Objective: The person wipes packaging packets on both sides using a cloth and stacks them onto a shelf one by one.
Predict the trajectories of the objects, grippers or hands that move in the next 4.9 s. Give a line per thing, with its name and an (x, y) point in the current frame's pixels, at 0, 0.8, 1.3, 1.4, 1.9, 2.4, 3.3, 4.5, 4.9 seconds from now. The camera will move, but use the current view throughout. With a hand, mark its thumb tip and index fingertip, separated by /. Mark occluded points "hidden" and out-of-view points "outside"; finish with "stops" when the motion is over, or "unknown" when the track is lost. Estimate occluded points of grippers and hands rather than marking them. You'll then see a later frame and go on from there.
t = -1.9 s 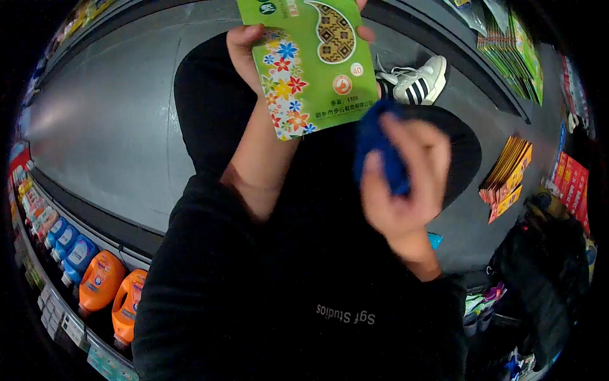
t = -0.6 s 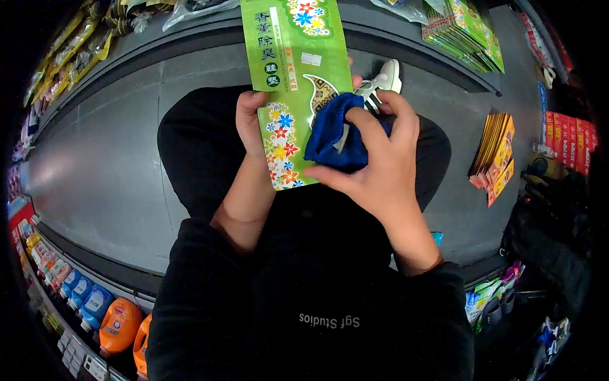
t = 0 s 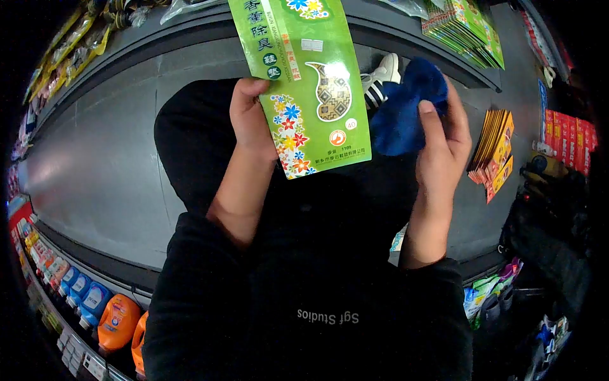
green floral insole packet: (300, 65) (292, 73) (306, 79) (311, 79) (322, 88) (333, 101) (357, 134) (362, 130) (355, 129)
blue cloth: (407, 110) (338, 126) (345, 116) (331, 127) (339, 108) (312, 146) (361, 85) (372, 133) (362, 118)
left hand: (257, 79)/(301, 50) (248, 71)/(322, 47) (255, 66)/(326, 40) (260, 69)/(331, 47) (268, 69)/(339, 59) (272, 67)/(360, 72) (333, 153)/(374, 135) (320, 163)/(373, 135) (304, 149)/(356, 120)
right hand: (419, 103)/(431, 73) (320, 144)/(335, 106) (335, 133)/(346, 93) (320, 146)/(323, 108) (326, 128)/(333, 101) (312, 173)/(297, 151) (354, 114)/(342, 84) (374, 151)/(367, 122) (353, 155)/(342, 115)

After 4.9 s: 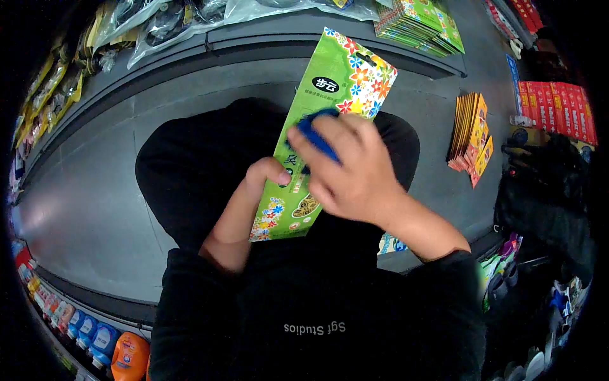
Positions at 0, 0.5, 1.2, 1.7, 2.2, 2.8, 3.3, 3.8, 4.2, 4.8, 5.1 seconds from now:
green floral insole packet: (317, 145) (321, 161) (301, 150) (298, 150) (284, 143) (271, 138) (268, 141) (302, 118) (301, 105) (325, 142) (319, 125)
blue cloth: (317, 135) (398, 88) (345, 150) (331, 95) (277, 246) (359, 177) (338, 181) (360, 177) (377, 173) (407, 105) (397, 139)
left hand: (270, 173)/(319, 136) (298, 171)/(365, 137) (253, 146)/(316, 109) (260, 124)/(317, 106) (243, 117)/(309, 89) (223, 112)/(293, 81) (223, 107)/(294, 78) (265, 120)/(289, 108) (304, 146)/(307, 128) (310, 198)/(318, 169) (301, 192)/(309, 163)
right hand: (316, 171)/(296, 137) (394, 112)/(375, 76) (345, 172)/(326, 147) (330, 102)/(326, 77) (288, 253)/(268, 243) (413, 160)/(365, 131) (329, 199)/(327, 176) (336, 180)/(343, 164) (363, 175)/(373, 156) (399, 86)/(411, 72) (405, 111)/(396, 98)

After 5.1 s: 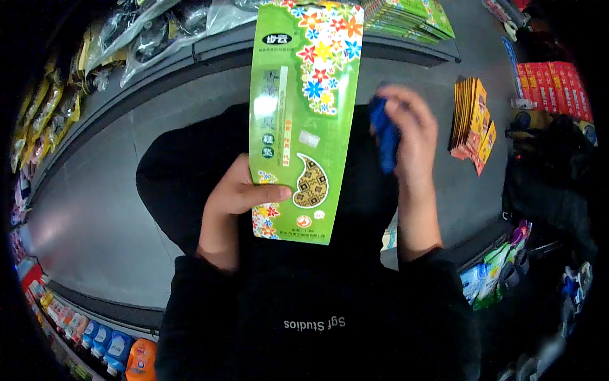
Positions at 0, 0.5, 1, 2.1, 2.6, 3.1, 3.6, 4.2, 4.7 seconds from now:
green floral insole packet: (303, 126) (308, 121) (289, 137) (308, 152) (318, 123) (296, 181) (290, 185) (278, 187) (273, 189)
blue cloth: (384, 131) (354, 179) (357, 154) (409, 114) (375, 145) (368, 167) (383, 112) (397, 110) (375, 135)
left hand: (289, 193)/(297, 164) (292, 171)/(286, 128) (292, 159)/(285, 137) (296, 188)/(297, 167) (315, 166)/(268, 98) (262, 133)/(257, 105) (275, 128)/(274, 121) (249, 132)/(249, 123) (235, 138)/(237, 126)
right hand: (389, 102)/(380, 90) (325, 162)/(316, 147) (344, 159)/(363, 111) (415, 87)/(405, 71) (356, 108)/(352, 100) (338, 152)/(327, 139) (360, 110)/(368, 79) (381, 108)/(389, 81) (364, 138)/(361, 113)

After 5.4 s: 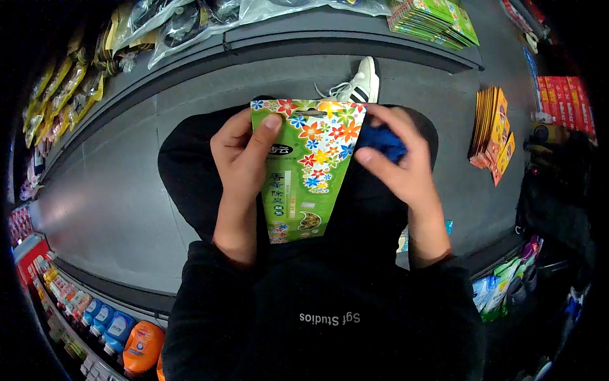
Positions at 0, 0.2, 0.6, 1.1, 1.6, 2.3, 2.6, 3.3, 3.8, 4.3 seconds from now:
green floral insole packet: (303, 173) (310, 168) (284, 103) (236, 160) (251, 158) (274, 167) (276, 162) (284, 165) (296, 172) (303, 169)
blue cloth: (381, 143) (375, 171) (336, 179) (343, 124) (220, 91) (256, 100) (275, 150) (306, 149) (287, 144) (293, 149)
left hand: (274, 118)/(279, 110) (281, 107)/(269, 84) (338, 168)/(225, 48) (140, 130)/(191, 51) (181, 108)/(230, 63) (203, 113)/(264, 79) (203, 101)/(285, 66) (217, 99)/(295, 75) (247, 95)/(308, 77) (255, 93)/(310, 73)
right hand: (357, 153)/(365, 110) (343, 161)/(337, 141) (308, 163)/(303, 124) (335, 123)/(336, 85) (234, 102)/(197, 68) (261, 120)/(237, 79) (290, 159)/(260, 122) (316, 159)/(296, 128) (295, 163)/(277, 127) (305, 159)/(284, 128)

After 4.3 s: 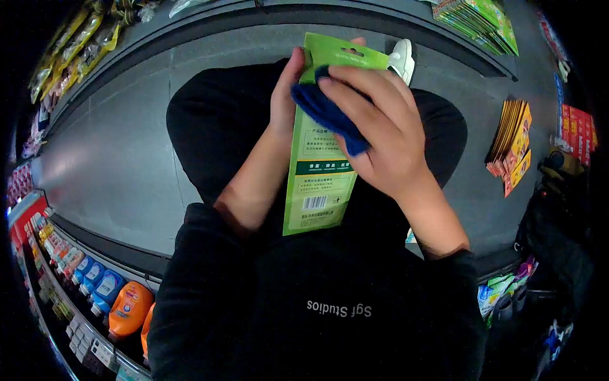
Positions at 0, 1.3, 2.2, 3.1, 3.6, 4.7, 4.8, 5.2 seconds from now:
green floral insole packet: (330, 138) (330, 136) (332, 139) (334, 139) (326, 131) (292, 83) (294, 80) (283, 78)
blue cloth: (328, 112) (301, 196) (333, 182) (317, 208) (401, 131) (401, 136) (375, 129) (345, 173)
left hand: (292, 45)/(352, 39) (290, 83)/(355, 92) (285, 103)/(333, 99) (300, 97)/(350, 104) (293, 129)/(352, 133) (234, 82)/(329, 53) (237, 80)/(331, 52) (232, 83)/(319, 47)
right hand: (338, 127)/(325, 85) (317, 210)/(285, 193) (350, 194)/(331, 169) (338, 215)/(308, 196) (396, 130)/(399, 105) (394, 138)/(393, 110) (368, 131)/(366, 102) (337, 182)/(329, 166)

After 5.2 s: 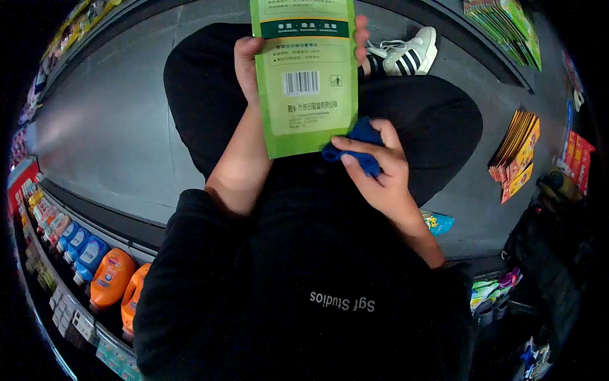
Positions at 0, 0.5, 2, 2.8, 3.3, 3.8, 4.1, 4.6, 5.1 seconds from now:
green floral insole packet: (305, 33) (339, 48) (313, 38) (271, 21) (268, 23) (333, 15) (449, 48) (535, 61) hidden
blue cloth: (357, 148) (361, 43) (332, 157) (326, 132) (396, 108) (441, 156) (454, 181) (512, 146) (542, 65)
left hand: (248, 29)/(349, 10) (287, 35)/(342, 27) (258, 21)/(350, 8) (205, 23)/outside (202, 21)/outside outside (442, 32)/outside (525, 56)/(513, 39) (523, 14)/outside
right hand: (346, 156)/(340, 137) (353, 58)/(376, 4) (329, 177)/(320, 162) (313, 148)/(310, 124) (377, 117)/(382, 97) (431, 146)/(429, 133) (434, 166)/(445, 141) (523, 126)/(520, 116) (547, 49)/(545, 54)

